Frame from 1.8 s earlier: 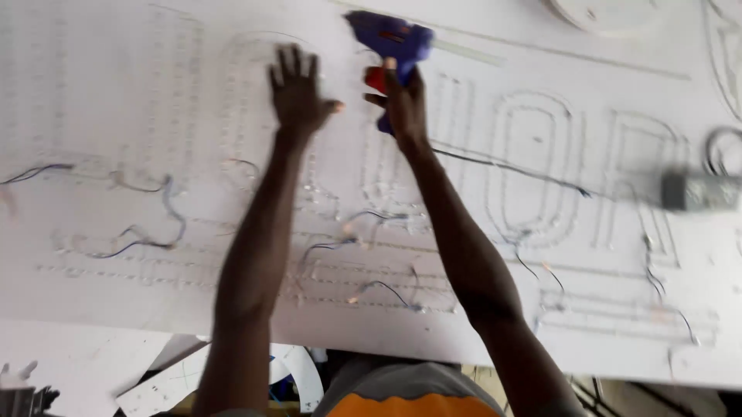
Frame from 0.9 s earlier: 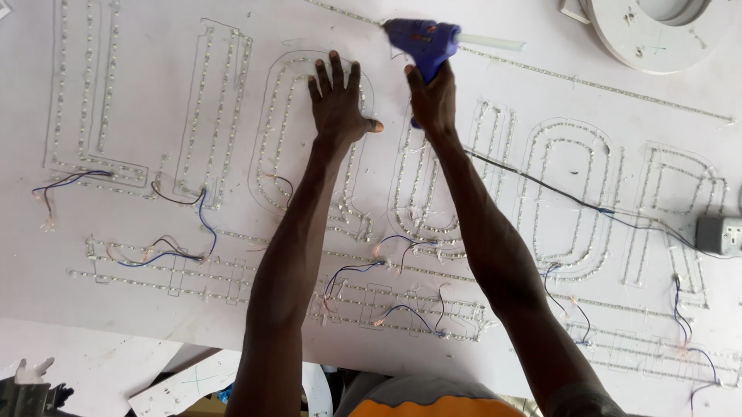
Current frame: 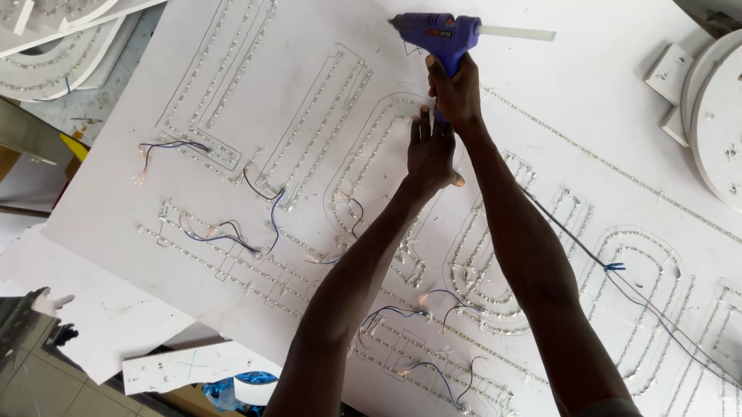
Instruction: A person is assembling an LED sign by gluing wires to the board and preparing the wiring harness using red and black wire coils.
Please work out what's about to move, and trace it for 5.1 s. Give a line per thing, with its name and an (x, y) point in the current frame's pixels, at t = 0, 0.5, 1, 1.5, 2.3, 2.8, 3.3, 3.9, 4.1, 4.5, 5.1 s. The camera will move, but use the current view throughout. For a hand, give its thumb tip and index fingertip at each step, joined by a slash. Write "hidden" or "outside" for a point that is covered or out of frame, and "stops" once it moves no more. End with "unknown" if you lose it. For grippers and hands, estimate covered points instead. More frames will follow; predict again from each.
blue hot glue gun: (442, 38) (434, 36) (505, 104) (687, 366) outside outside outside outside outside outside outside
left hand: (461, 185)/(447, 117) (466, 185)/(452, 119) (462, 186)/(445, 118) (460, 183)/(445, 120) outside/(713, 385) (732, 394)/outside (736, 397)/outside outside outside outside outside
right hand: (428, 58)/(432, 65) (422, 60)/(427, 68) (486, 125)/(490, 133) (646, 377)/(636, 353) outside outside outside outside outside outside outside

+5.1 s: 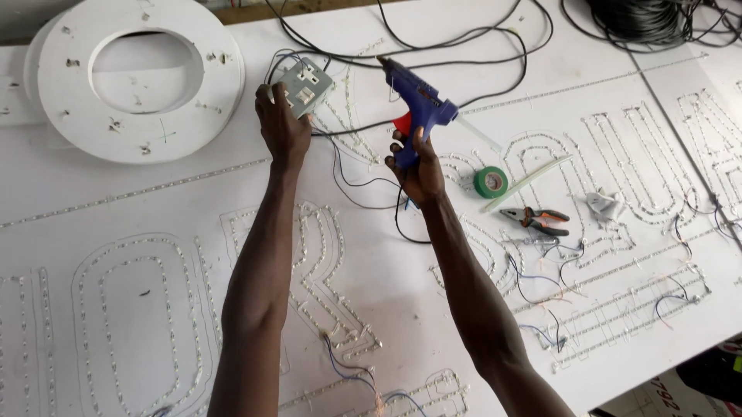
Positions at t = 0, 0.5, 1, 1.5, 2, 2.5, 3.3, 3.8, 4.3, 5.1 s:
blue hot glue gun: (420, 104) (390, 49) (390, 49) (390, 49) (390, 49) (390, 49) hidden hidden hidden hidden
gray double power socket: (301, 87) (302, 88) (302, 88) (308, 91) (278, 57) (279, 68) hidden hidden hidden hidden
left hand: (309, 116)/(284, 90) (345, 160)/(347, 136) (339, 153)/(340, 142) (314, 132)/(280, 81) (304, 103)/(271, 67) (322, 209)/(320, 184) outside outside outside outside
right hand: (417, 129)/(408, 122) (382, 85)/(399, 79) (365, 170)/(372, 144) (360, 179)/(343, 167) (357, 99)/(353, 90) (393, 241)/(386, 225) outside outside outside outside

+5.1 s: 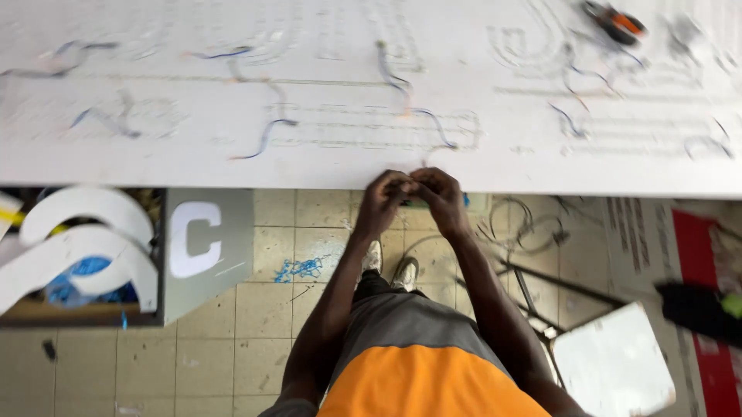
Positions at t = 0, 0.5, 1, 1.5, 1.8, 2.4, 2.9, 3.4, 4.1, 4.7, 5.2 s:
left hand: (411, 186)/(413, 180) (424, 192)/(425, 190) (531, 221)/(531, 224) (677, 248)/(674, 255) (709, 254)/(714, 257) (681, 329)/(673, 322) outside outside outside outside outside
right hand: (406, 186)/(408, 176) (430, 197)/(423, 186) (535, 226)/(527, 222) (646, 248)/(638, 247) (688, 253)/(678, 249) (681, 327)/(672, 324) outside outside outside outside outside

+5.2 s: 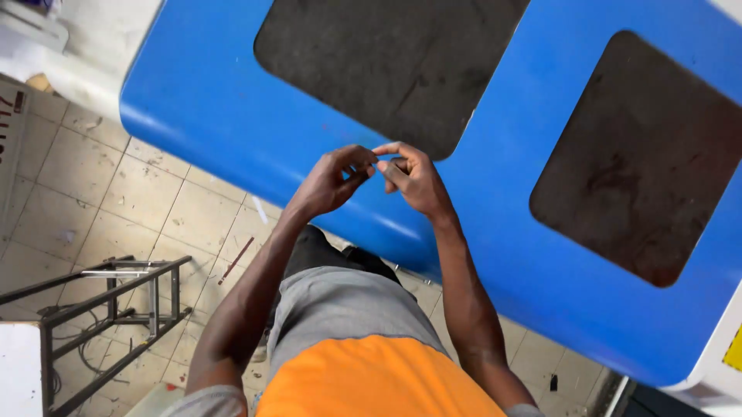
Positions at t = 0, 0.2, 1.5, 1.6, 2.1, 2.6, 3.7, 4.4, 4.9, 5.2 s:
red wire coil: hidden hidden hidden hidden hidden hidden (212, 76) (201, 67) (180, 71) (186, 54)
black wire coil: hidden hidden hidden hidden hidden hidden (254, 133) (235, 122) (217, 122) (218, 112)
left hand: (372, 172)/(371, 166) (391, 123)/(393, 121) outside outside outside outside (228, 148)/(199, 141) (198, 132)/(183, 127) (191, 130)/(162, 114) (194, 125)/(156, 86)
right hand: (380, 164)/(373, 152) (394, 120)/(387, 112) outside outside outside unknown

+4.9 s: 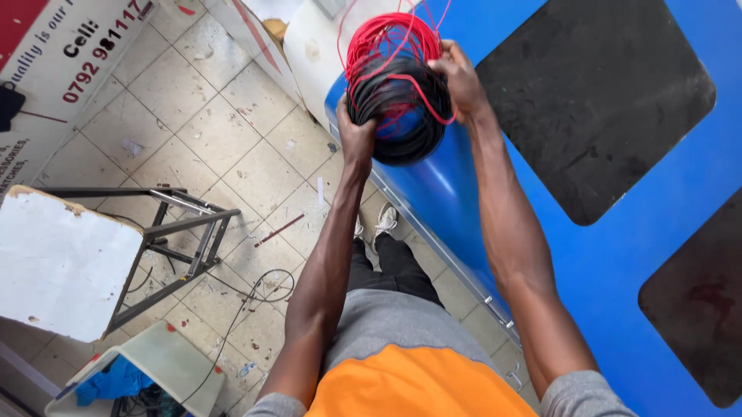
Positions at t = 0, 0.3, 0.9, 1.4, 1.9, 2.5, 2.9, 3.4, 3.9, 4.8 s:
red wire coil: (393, 56) (410, 45) outside outside outside outside outside (439, 63) (291, 229) outside
black wire coil: (399, 111) (409, 104) outside outside outside outside outside (427, 120) (318, 267) outside
left hand: (380, 111)/(350, 84) (393, 109)/(362, 60) outside outside outside outside outside (411, 122)/(401, 84) (302, 284)/(278, 264) outside
right hand: (429, 58)/(428, 48) (447, 67)/(452, 52) outside outside outside outside outside (484, 85)/(483, 83) (339, 213)/(332, 209) outside

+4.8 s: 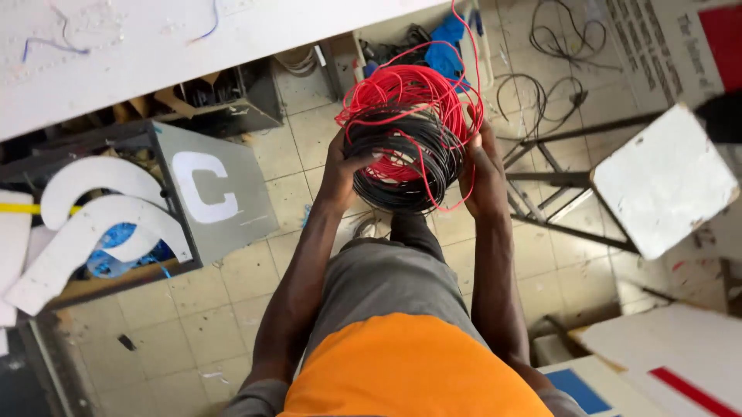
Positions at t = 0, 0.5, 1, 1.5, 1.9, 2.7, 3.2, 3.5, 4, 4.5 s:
red wire coil: (406, 108) (419, 19) outside outside outside outside outside outside outside outside
black wire coil: (403, 160) (429, 64) (300, 42) outside outside outside outside outside outside outside
left hand: (383, 156)/(373, 128) (407, 61)/(389, 35) (277, 56)/(243, 34) (194, 21)/(172, 1) outside outside outside outside outside outside
right hand: (479, 136)/(472, 109) (498, 27)/outside outside outside outside outside outside outside outside outside

